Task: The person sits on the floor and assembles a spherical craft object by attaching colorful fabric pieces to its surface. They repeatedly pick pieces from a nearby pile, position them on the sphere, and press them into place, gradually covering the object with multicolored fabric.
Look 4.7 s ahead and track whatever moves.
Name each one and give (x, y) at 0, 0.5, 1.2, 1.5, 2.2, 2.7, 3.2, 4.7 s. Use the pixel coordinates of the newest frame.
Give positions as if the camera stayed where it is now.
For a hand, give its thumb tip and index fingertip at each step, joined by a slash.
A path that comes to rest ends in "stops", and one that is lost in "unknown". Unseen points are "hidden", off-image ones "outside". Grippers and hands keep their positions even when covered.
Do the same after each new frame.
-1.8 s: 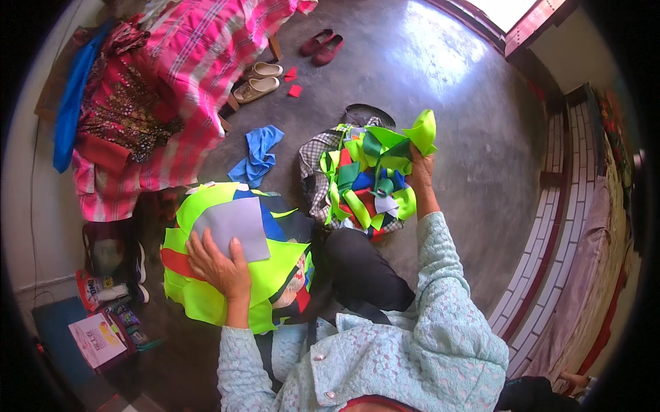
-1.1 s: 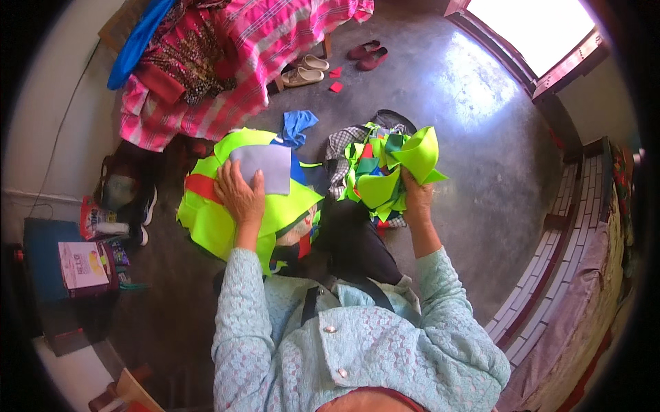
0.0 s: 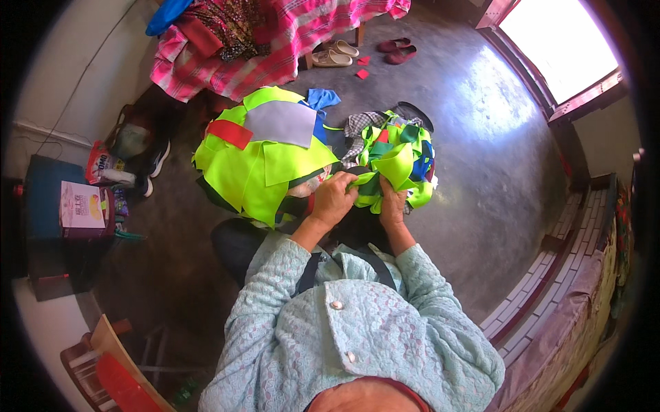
neon yellow-green fabric piece: (366, 182) (317, 181) (214, 167) (229, 176) (249, 176) (249, 176) (249, 176) hidden
neon yellow-green fabric piece: (395, 165) (377, 172) (369, 170) (370, 169) (370, 170) (363, 171) (334, 182) (239, 155)
left hand: (356, 188)/(353, 177) (314, 168)/(315, 163) (229, 161)/(226, 153) (241, 178)/(235, 171) (279, 172)/(261, 152) (337, 187)/(318, 160) (309, 169)/(312, 166) (253, 162)/(239, 146)
right hand: (380, 175)/(383, 168) (368, 183)/(376, 170) (368, 183)/(373, 173) (369, 181)/(374, 172) (366, 181)/(375, 167) (361, 186)/(368, 173) (361, 193)/(366, 178) (365, 188)/(370, 180)

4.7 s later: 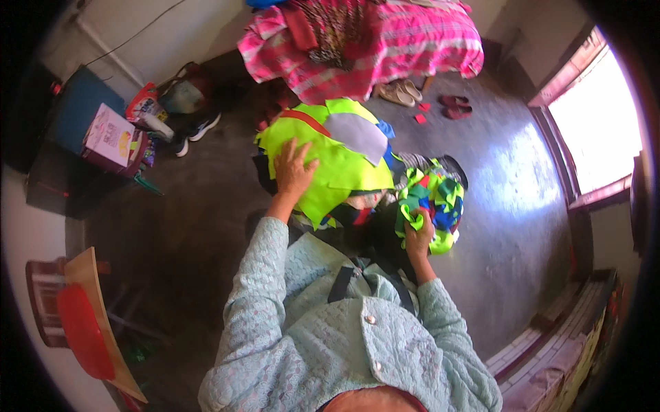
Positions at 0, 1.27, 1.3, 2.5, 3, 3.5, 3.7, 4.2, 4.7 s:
neon yellow-green pointed fabric piece: (411, 213) (400, 203) (398, 198) (324, 128) (327, 128) (325, 125) stops
long dark green fabric strip: (401, 224) (385, 214) (383, 216) (395, 216) (397, 215) (396, 216) (395, 217) (396, 211) (397, 211)
neon yellow-green triangular fabric piece: hidden hidden hidden (417, 222) (416, 222) (416, 226) (415, 224) (407, 219) (404, 217)
left hand: (315, 161)/(307, 143) (382, 188)/(385, 182) (381, 185)/(384, 179) (289, 127)/(291, 118) (312, 128)/(303, 119) (309, 118)/(302, 111) (312, 115)/(299, 98) (381, 391)/(398, 392) outside

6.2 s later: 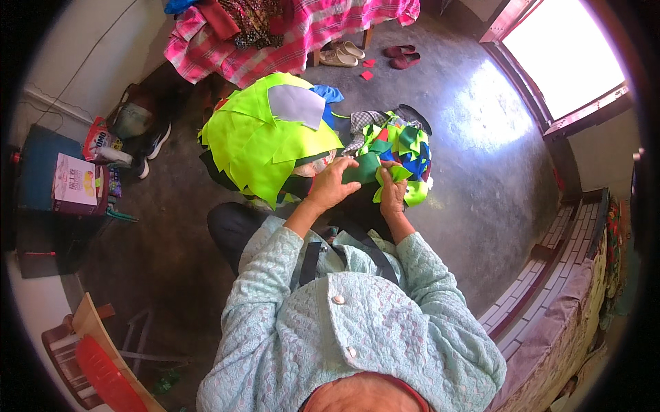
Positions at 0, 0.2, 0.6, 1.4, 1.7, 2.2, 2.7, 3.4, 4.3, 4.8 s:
long dark green fabric strip: (363, 169) (364, 168) (366, 170) (365, 162) (358, 146) (294, 127) (277, 148) (271, 148) (273, 144) (276, 140)
left hand: (360, 188)/(357, 170) (359, 193)/(358, 176) (357, 190)/(352, 182) (342, 155)/(341, 154) (351, 131)/(349, 130) (247, 106)/(247, 99) (262, 152)/(260, 145) (323, 141)/(322, 137) (228, 154)/(216, 151) (224, 160)/(218, 160)
right hand: (382, 169)/(384, 165) (389, 170)/(392, 166) (395, 177)/(398, 173) (393, 179)/(395, 175) (391, 179)/(394, 175) stops

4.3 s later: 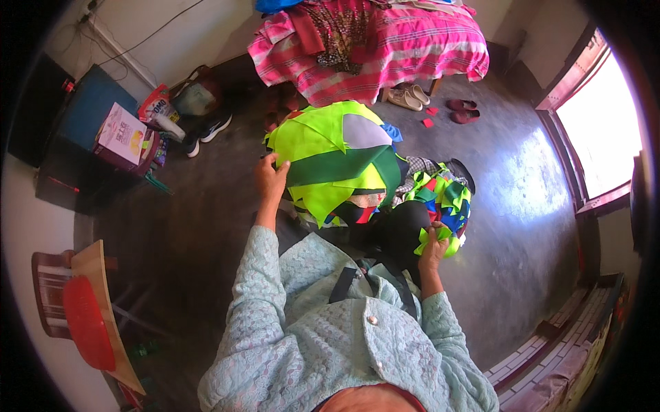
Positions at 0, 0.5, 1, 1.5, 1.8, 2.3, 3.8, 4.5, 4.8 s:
long dark green fabric strip: (335, 166) (339, 163) (337, 159) (341, 159) (340, 157) (351, 157) (330, 159) (341, 162) (341, 162)
neon yellow-green triangular fabric piece: (427, 241) (427, 241) (426, 241) (425, 241) (424, 241) (422, 241) (430, 238) (433, 240) (405, 245)
left hand: (290, 162)/(280, 155) (285, 166)/(279, 164) (359, 163)/(361, 153) (390, 182)/(388, 181) (397, 178)/(398, 176) (407, 174)/(406, 172) (319, 173)/(317, 170) (356, 208)/(353, 201) (399, 237)/(400, 228)
right hand: (432, 227)/(433, 225) (431, 227)/(432, 225) (430, 228)/(431, 226) (429, 229)/(430, 226) (427, 229)/(429, 227) (425, 229)/(427, 228) (430, 226)/(431, 225) (448, 224)/(442, 217) (431, 226)/(420, 214)

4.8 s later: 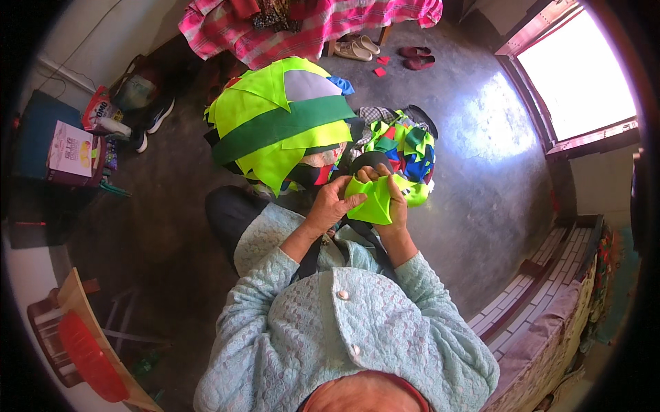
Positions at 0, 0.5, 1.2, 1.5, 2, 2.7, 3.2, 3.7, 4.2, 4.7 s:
neon yellow-green triangular fabric piece: (370, 201) (353, 187) (253, 109) (245, 107) (247, 100) (247, 100) (247, 100) hidden hidden hidden
bunch of multicolored fabric scraps: (412, 147) (412, 147) (412, 147) (412, 147) (412, 147) (412, 147) (412, 147) (412, 147) (414, 150) (396, 165)
left hand: (361, 194)/(361, 184) (332, 175)/(334, 169) (225, 92)/(227, 87) (219, 110)/(205, 100) (292, 101)/(274, 82) (290, 107)/(275, 86) (286, 112)/(274, 89) (286, 113)/(268, 92) stops
right hand: (395, 177)/(380, 165) (387, 175)/(381, 172) (384, 177)/(381, 173) (384, 177)/(381, 174) (386, 181)/(383, 177) (410, 194)/(406, 191) (400, 182)/(400, 181) (419, 160)/(442, 165) (410, 162)/(421, 155) (372, 171)/(379, 161)

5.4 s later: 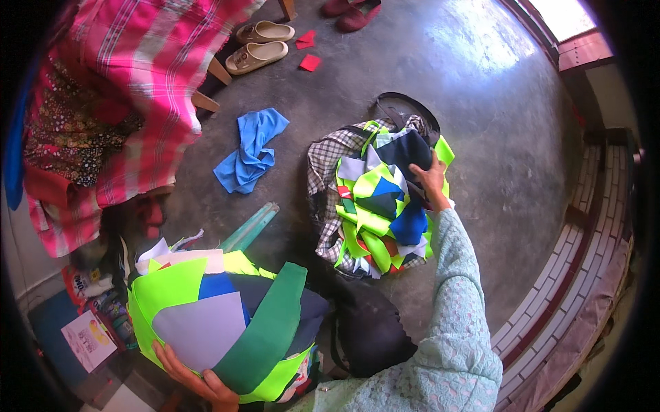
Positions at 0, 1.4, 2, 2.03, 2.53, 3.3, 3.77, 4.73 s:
bunch of multicolored fabric scraps: (390, 196) (402, 224) (400, 194) stops
dark navy fabric piece: (405, 153) (426, 183) (416, 197) stops
left hand: (205, 370)/(166, 344) (203, 348)/(167, 332) (203, 349)/(167, 331) (203, 350)/(167, 332) (205, 353)/(166, 331) (206, 353)/(168, 333) stops
right hand: (413, 167)/(435, 152) (456, 197)/(456, 192) (384, 262)/(382, 248) (386, 264)/(384, 251) (401, 220)/(413, 202) (385, 227)/(393, 224) (374, 239)/(381, 226) (381, 224)/(388, 219)

